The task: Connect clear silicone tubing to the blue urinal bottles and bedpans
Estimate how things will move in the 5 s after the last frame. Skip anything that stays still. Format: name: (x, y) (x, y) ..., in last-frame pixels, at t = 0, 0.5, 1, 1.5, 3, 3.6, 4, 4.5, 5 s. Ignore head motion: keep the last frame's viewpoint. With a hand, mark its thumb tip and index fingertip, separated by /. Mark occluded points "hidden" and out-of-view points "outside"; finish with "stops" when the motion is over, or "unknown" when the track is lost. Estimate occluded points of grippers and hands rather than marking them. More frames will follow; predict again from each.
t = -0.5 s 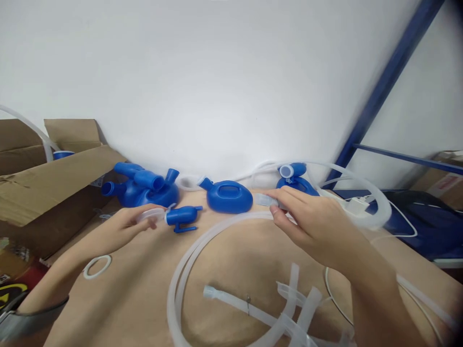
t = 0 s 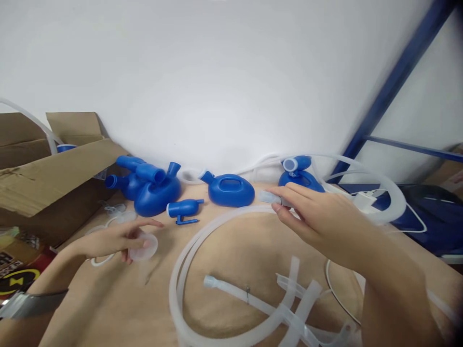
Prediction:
blue urinal receiver with hook handle: (184, 208) (184, 208) (179, 203) (200, 199) (236, 218) (243, 228) (237, 237) (226, 231) (225, 214)
long clear silicone tube: (396, 198) (388, 197) (410, 190) (373, 182) (355, 192) (336, 179) (331, 175) (344, 172) (356, 171)
translucent round lid with strap: (143, 248) (132, 248) (132, 248) (132, 248) (132, 248) (132, 248) (132, 248) (132, 248) hidden
left hand: (150, 241)/(161, 227) (155, 220)/(159, 209) (181, 201)/(180, 191) (171, 182)/(180, 162) (223, 213)/(246, 216) (234, 234)/(244, 207) (235, 236)/(241, 215) (218, 207)/(237, 221) (222, 218)/(223, 194)
right hand: (277, 202)/(266, 192) (279, 203)/(266, 183) (275, 205)/(269, 195) (259, 208)/(257, 200) (287, 184)/(313, 221) (285, 184)/(311, 221) (285, 186)/(310, 227) (283, 198)/(303, 229) (271, 203)/(268, 190)

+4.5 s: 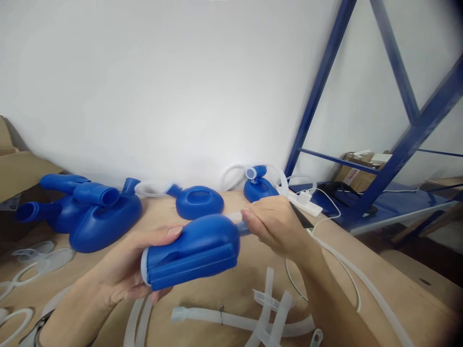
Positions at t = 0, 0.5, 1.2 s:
blue urinal receiver with hook handle: (194, 249) (189, 232) (176, 221)
left hand: (182, 225)/(205, 235) (185, 237)/(188, 210) (165, 227)/(171, 200)
right hand: (241, 208)/(260, 233) (233, 213)/(231, 200) (230, 200)/(219, 208)

